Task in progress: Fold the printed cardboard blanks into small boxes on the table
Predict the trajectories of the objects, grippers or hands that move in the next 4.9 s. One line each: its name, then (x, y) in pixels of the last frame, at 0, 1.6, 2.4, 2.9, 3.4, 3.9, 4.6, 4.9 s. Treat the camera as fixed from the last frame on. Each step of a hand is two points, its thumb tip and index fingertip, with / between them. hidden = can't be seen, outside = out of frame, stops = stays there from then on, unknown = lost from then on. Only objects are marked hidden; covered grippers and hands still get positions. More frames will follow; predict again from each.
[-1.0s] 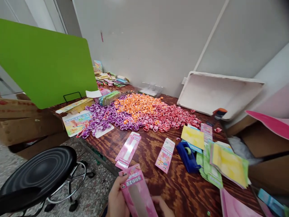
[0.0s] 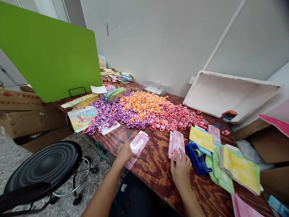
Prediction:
pink printed cardboard box blank: (136, 149) (197, 213) (184, 193) (193, 195) (186, 186) (184, 177) (189, 176) (201, 208)
left hand: (136, 154)/(130, 145) outside/(191, 211) (168, 172)/(170, 187) (172, 192)/(176, 196) (170, 186)/(173, 188) (166, 174)/(168, 180) (184, 191)/(176, 170) outside/(190, 209)
right hand: (172, 158)/(172, 153) outside outside/(175, 206) (185, 205)/(178, 192) (182, 206)/(177, 200) (178, 210)/(175, 201) (172, 214)/(176, 198) outside/(212, 204)

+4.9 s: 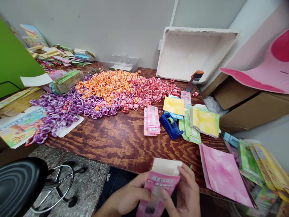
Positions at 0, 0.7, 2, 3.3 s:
pink printed cardboard box blank: (158, 190) (152, 205) (145, 205) (141, 208)
left hand: (154, 202)/(160, 180) (150, 182)/(160, 187) (148, 204)/(149, 202) (145, 185)/(154, 187)
right hand: (165, 189)/(177, 170) (165, 187)/(166, 176) (166, 200)/(146, 188) (150, 194)/(143, 191)

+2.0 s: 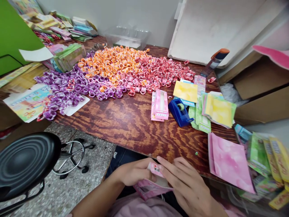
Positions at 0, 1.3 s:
left hand: (155, 182)/(156, 180) (152, 165)/(159, 167)
right hand: (174, 180)/(155, 168) (156, 173)/(150, 170)

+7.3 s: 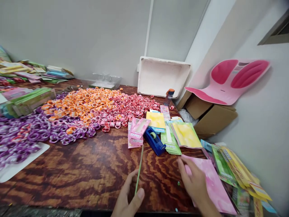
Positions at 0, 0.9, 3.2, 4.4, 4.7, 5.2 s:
green printed cardboard box blank: hidden (127, 185) (136, 206) (128, 206) outside (137, 215)
green printed cardboard box blank: hidden hidden (129, 192) (92, 169) stops
right hand: (177, 165)/(176, 160) (173, 150)/(173, 148) unknown

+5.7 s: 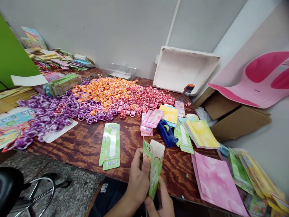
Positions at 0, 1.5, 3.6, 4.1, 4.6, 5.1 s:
green printed cardboard box blank: (153, 168) (149, 164) (151, 190) (148, 188) (146, 204) (154, 201)
left hand: (148, 154)/(153, 155) (138, 158)/(149, 154) (149, 173)/(161, 176) (147, 172)/(155, 181) (152, 173)/(158, 186) (159, 209)/(153, 206)
right hand: (145, 196)/(156, 172) (139, 188)/(155, 159) (157, 194)/(148, 194) (171, 170)/(158, 171) (164, 184)/(146, 172) (159, 195)/(149, 176)

